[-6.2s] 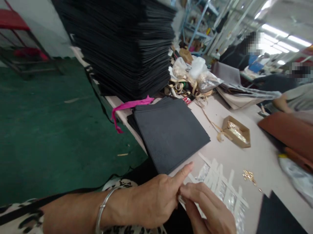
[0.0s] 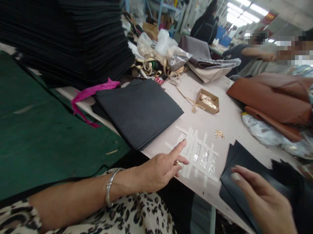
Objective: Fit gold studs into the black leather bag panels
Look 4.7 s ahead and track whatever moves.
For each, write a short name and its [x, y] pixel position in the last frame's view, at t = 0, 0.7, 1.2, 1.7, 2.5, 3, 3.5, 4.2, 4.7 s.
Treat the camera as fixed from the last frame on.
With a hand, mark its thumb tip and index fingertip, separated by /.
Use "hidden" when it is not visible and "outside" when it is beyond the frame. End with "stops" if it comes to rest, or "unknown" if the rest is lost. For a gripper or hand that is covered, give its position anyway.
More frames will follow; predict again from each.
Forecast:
black leather panel: [141, 112] [141, 112] [141, 112] [141, 112] [141, 112] [141, 112] [141, 112] [141, 112] [131, 119]
gold stud post: hidden [169, 160] [165, 164] [162, 163] [155, 164] hidden hidden [137, 117] [129, 116]
handful of gold stud posts: [177, 163] [166, 159] [163, 162] [160, 165] [147, 172] hidden hidden hidden hidden
left hand: [179, 168]/[186, 141] [169, 164]/[173, 166] [166, 166]/[172, 171] [160, 166]/[170, 165] [154, 168]/[163, 161] [149, 176]/[159, 164] [141, 179]/[152, 166] [108, 127]/[112, 130] [107, 126]/[112, 121]

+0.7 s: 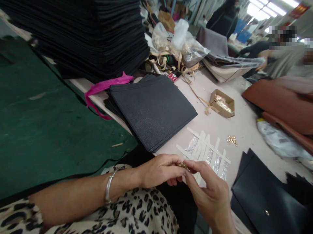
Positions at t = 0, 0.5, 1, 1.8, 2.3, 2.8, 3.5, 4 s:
black leather panel: [154, 110] [154, 110] [154, 110] [154, 110] [154, 110] [154, 110] [154, 110] [146, 118]
gold stud post: [185, 166] [179, 170] [176, 168] [169, 168] hidden hidden [151, 115] [143, 115]
handful of gold stud posts: [181, 165] [177, 167] [173, 170] [160, 176] hidden hidden hidden hidden
left hand: [185, 171]/[188, 173] [180, 172]/[186, 178] [174, 171]/[184, 170] [168, 173]/[176, 165] [162, 182]/[172, 168] [156, 184]/[166, 171] [123, 125]/[126, 128] [124, 125]/[128, 119]
right hand: [188, 171]/[184, 164] [185, 174]/[180, 166] [186, 173]/[185, 161] [174, 179]/[168, 164] [167, 179]/[160, 171] [163, 181]/[158, 181] [153, 114]/[152, 113] [141, 114]/[147, 111]

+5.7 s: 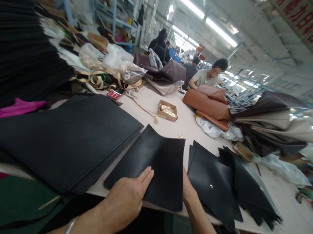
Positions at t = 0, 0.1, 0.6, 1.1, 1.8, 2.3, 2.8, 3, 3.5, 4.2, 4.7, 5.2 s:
black leather panel: [152, 168] [152, 169] [151, 171] [149, 171] [145, 169] [146, 165] [144, 163] [144, 162] [146, 163] [203, 178] [213, 180] [214, 182]
small gold stud: hidden hidden hidden hidden [167, 154] [143, 176] [143, 175] [142, 174] [147, 173] [202, 184] [214, 185] [216, 188]
left hand: [130, 197]/[152, 171] [133, 198]/[153, 174] [133, 203]/[152, 179] [144, 205]/[152, 183] [145, 204]/[150, 184] [144, 200]/[149, 185] [142, 198]/[147, 189] [142, 199]/[149, 187] [142, 198]/[151, 188] [172, 193]/[171, 181] [197, 178]/[191, 169] [195, 171]/[194, 177]

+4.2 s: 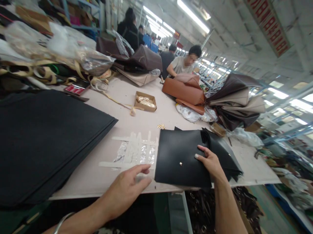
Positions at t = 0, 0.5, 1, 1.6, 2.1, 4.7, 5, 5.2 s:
black leather panel: [182, 158] [189, 159] [193, 160] [188, 157] stops
black leather panel: [49, 143] [49, 143] [49, 143] [49, 143] [49, 143] [133, 154] [134, 163] [131, 165]
small gold stud: [181, 163] [189, 162] [194, 165] stops
left hand: [150, 177]/[150, 167] [176, 159]/[171, 153] [172, 153]/[173, 159] [127, 163]/[136, 149] outside/[58, 155] [74, 195]/[106, 147] [118, 194]/[134, 165] [121, 195]/[134, 168]
right hand: [196, 155]/[198, 148] [213, 167]/[212, 167] [210, 165]/[211, 164] [130, 178]/[129, 173] [25, 193]/[16, 203] unknown

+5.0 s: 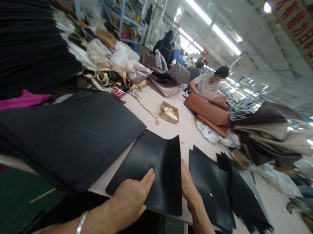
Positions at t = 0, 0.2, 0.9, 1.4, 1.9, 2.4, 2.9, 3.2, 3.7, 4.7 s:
black leather panel: [152, 172] [149, 173] [152, 174] [152, 174] [151, 168] [151, 167] [152, 167] [152, 167] [150, 167] [196, 176]
small gold stud: hidden hidden hidden [184, 146] [152, 178] [152, 178] [153, 179] [154, 177] [152, 178] hidden
left hand: [137, 202]/[154, 176] [139, 204]/[154, 179] [146, 209]/[153, 182] [147, 208]/[152, 183] [146, 202]/[152, 183] [144, 199]/[150, 188] [143, 197]/[149, 188] [144, 198]/[151, 186] [143, 199]/[151, 186] [129, 194]/[140, 163]
right hand: [170, 167]/[169, 161] [193, 156]/[190, 152] [189, 144]/[188, 143] [185, 147]/[184, 147] [151, 178]/[152, 179] [151, 178]/[153, 181] [152, 178]/[154, 182] [152, 178]/[155, 179] [154, 177]/[154, 175] [190, 191]/[190, 180]

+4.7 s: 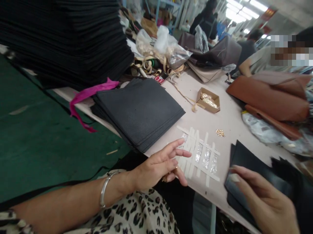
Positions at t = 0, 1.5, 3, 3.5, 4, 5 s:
black leather panel: [142, 112] [142, 112] [142, 112] [142, 112] [142, 112] [131, 124]
gold stud post: hidden [157, 155] hidden [146, 132] [141, 114] [127, 122]
handful of gold stud posts: [172, 170] hidden hidden [115, 154] [97, 138] [122, 150]
left hand: [179, 161]/[185, 139] [161, 161]/[163, 163] [154, 175]/[156, 174] [124, 158]/[127, 159] [109, 129]/[111, 129] [115, 127]/[123, 129]
right hand: [236, 180]/[235, 171] [166, 160]/[154, 152] [160, 170]/[149, 164] [151, 133]/[144, 130] [140, 114]/[143, 113] [124, 121]/[130, 124]

